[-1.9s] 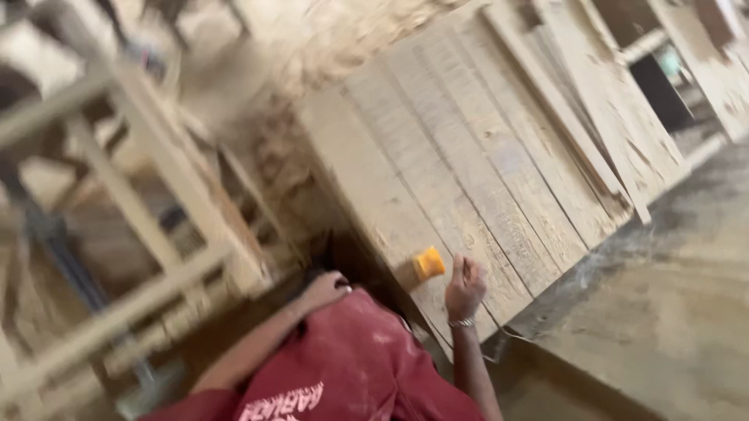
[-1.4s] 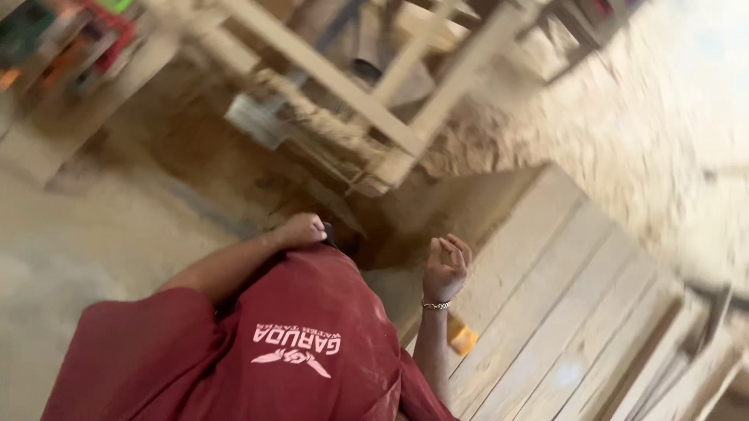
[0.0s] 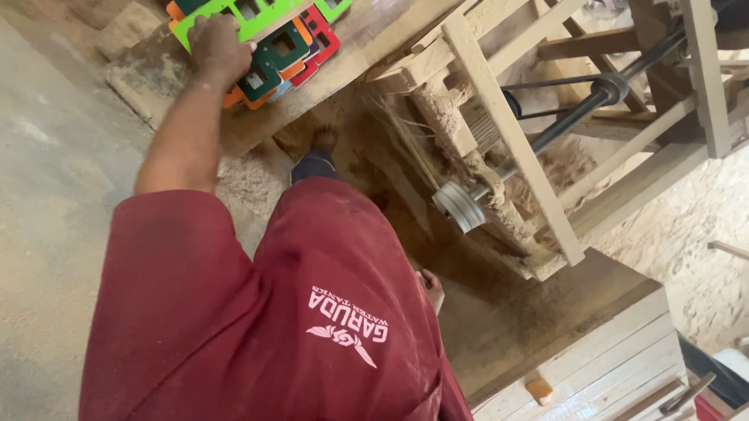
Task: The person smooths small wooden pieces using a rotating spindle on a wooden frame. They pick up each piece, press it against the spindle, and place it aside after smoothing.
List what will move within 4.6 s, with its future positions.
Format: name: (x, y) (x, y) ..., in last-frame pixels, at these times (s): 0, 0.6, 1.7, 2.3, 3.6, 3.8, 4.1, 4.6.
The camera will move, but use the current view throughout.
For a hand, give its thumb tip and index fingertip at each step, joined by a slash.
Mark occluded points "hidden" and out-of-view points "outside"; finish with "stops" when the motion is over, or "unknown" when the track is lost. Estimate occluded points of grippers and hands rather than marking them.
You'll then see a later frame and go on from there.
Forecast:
lime green slotted wooden box: (243, 16) (466, 203) (496, 325) (492, 340) (501, 332) (472, 294) (451, 276) (470, 291)
left hand: (253, 43)/(237, 26) (414, 219)/(420, 213) (438, 305)/(436, 302) (432, 315)/(441, 298) (446, 319)/(440, 299) (436, 286)/(432, 282) (424, 275)/(420, 269) (431, 289)/(435, 281)
right hand: (419, 272)/(423, 269) (484, 278)/(494, 262) (525, 338)/(542, 313) (521, 391)/(534, 351) (550, 357)/(533, 305) (536, 284)/(522, 239) (515, 240)/(477, 223) (525, 309)/(497, 274)

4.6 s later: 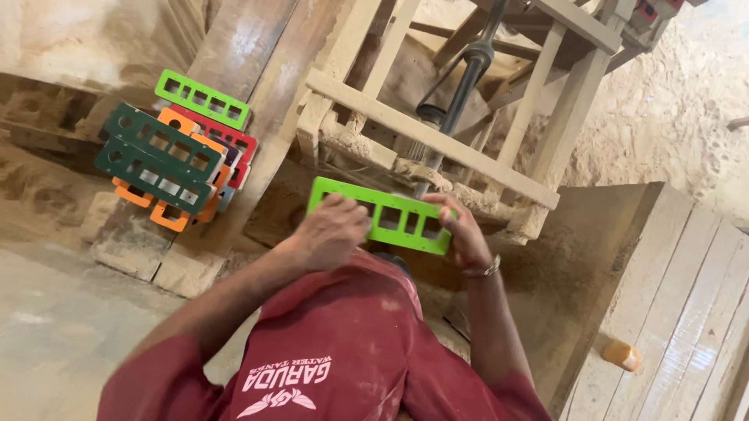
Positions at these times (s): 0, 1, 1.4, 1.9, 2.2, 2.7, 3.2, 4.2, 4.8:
lime green slotted wooden box: (380, 216) (362, 193) (359, 197) (358, 197) (363, 197) (405, 191) (421, 203) (401, 237) (419, 249)
left hand: (359, 239)/(360, 230) (350, 207)/(356, 211) (351, 203)/(355, 212) (352, 206)/(353, 214) (357, 213)/(358, 216) (371, 235)/(378, 215) (386, 245)/(387, 223) (335, 192)/(355, 185) (386, 240)/(395, 204)
right hand: (454, 210)/(428, 200) (400, 151)/(387, 138) (397, 159)/(419, 127) (396, 161)/(403, 138) (403, 167)/(411, 145) (444, 201)/(456, 181) (478, 232)/(488, 201) (434, 277)/(456, 243) (478, 256)/(463, 243)

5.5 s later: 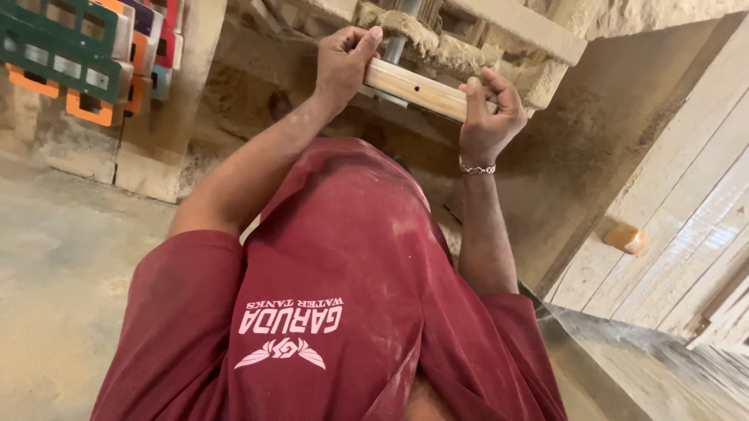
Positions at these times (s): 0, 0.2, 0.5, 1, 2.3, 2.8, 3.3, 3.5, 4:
lime green slotted wooden box: (421, 91) (426, 98) (420, 102) (339, 74) (350, 71) (325, 79) (321, 46) (397, 22) (438, 118)
left hand: (375, 31)/(376, 49) (377, 42)/(380, 53) (379, 45)/(381, 56) (297, 25)/(300, 36) outside/(283, 27) (254, 20)/(264, 42) (263, 1)/(284, 9) (360, 82)/(365, 42) (404, 122)/(417, 87)
right hand: (475, 78)/(482, 69) (475, 86)/(482, 79) (476, 93)/(483, 86) (392, 63)/(394, 57) (411, 74)/(421, 62) (341, 78)/(341, 70) (338, 72)/(345, 57) (380, 62)/(382, 41) (479, 108)/(486, 100)

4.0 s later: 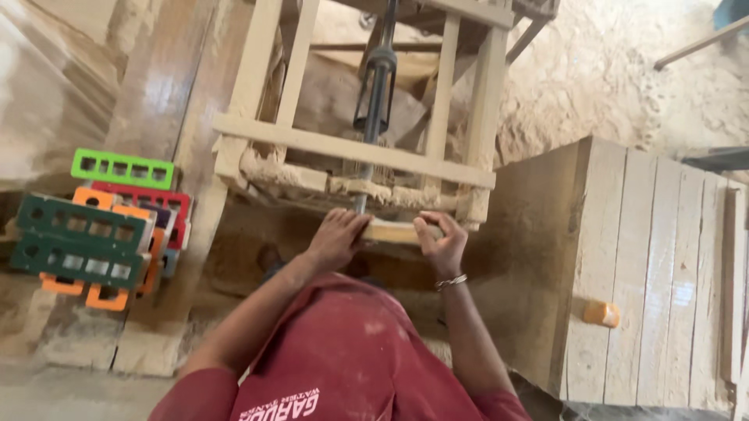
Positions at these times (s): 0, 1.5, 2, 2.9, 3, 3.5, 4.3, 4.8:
lime green slotted wooden box: (392, 233) (313, 211) (300, 212) (409, 204) (451, 216) (689, 232) hidden hidden
dark green slotted wooden box: (82, 225) (82, 225) (82, 225) (82, 225) (82, 225) (82, 225) (82, 225) (85, 153)
left hand: (369, 242)/(371, 215) (264, 176)/(280, 191) (262, 187)/(271, 198) (404, 207)/(407, 198) (440, 220)/(442, 211) (472, 262)/(473, 259) (201, 210)/(183, 210) (180, 184)/(156, 173)
right hand: (419, 219)/(423, 213) (314, 238)/(339, 218) (306, 223)/(316, 204) (399, 286)/(419, 241) (435, 279)/(451, 244) (630, 223)/(656, 216) (438, 135)/(455, 118) (422, 165)/(432, 159)

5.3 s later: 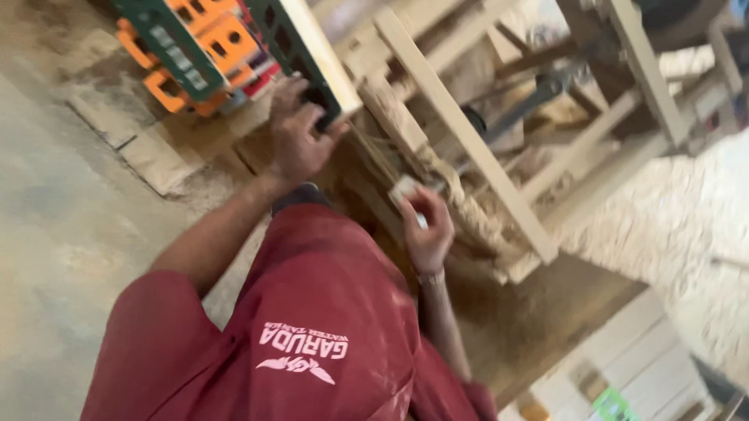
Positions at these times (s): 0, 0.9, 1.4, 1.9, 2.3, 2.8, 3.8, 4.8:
dark green slotted wooden box: (302, 56) (488, 258) (650, 299) (647, 291) outside (707, 384) (562, 269) (588, 256)
left hand: (344, 129)/(324, 118) (406, 188)/(414, 183) (416, 181)/(414, 170) (367, 137)/(362, 126) (368, 121)/(395, 137) (378, 133)/(389, 155) (441, 228)/(466, 197) (388, 181)/(420, 161)
right hand: (404, 203)/(419, 185) (475, 253)/(469, 254) (472, 250)/(474, 260) (434, 202)/(429, 209) (468, 215)/(456, 221) (398, 196)/(422, 194) (531, 270)/(551, 249) (440, 189)/(442, 195)

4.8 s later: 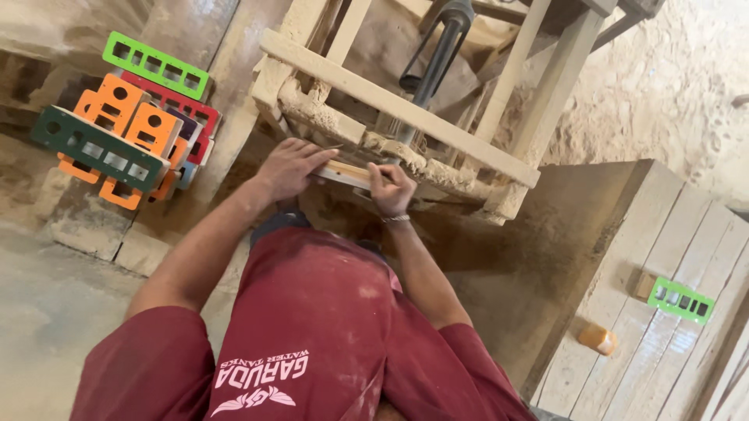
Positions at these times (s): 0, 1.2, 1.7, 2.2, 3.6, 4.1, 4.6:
lime green slotted wooden box: (678, 299) (678, 299) (678, 299) hidden (656, 240) (659, 211) (685, 207)
dark green slotted wooden box: (343, 174) (307, 166) (374, 156) (566, 247) (682, 273) (665, 231) (680, 249)
left hand: (320, 180)/(336, 148) (263, 129)/(288, 149) (337, 153)/(343, 125) (500, 226)/(501, 217) (420, 245)/(416, 245) (403, 248)/(399, 248) (378, 230)/(372, 236)
right hand: (372, 165)/(377, 169) (326, 179)/(336, 165) (352, 166)/(366, 151) (463, 274)/(510, 255) (618, 228)/(642, 241) (603, 202)/(645, 202) (622, 201)/(669, 197)

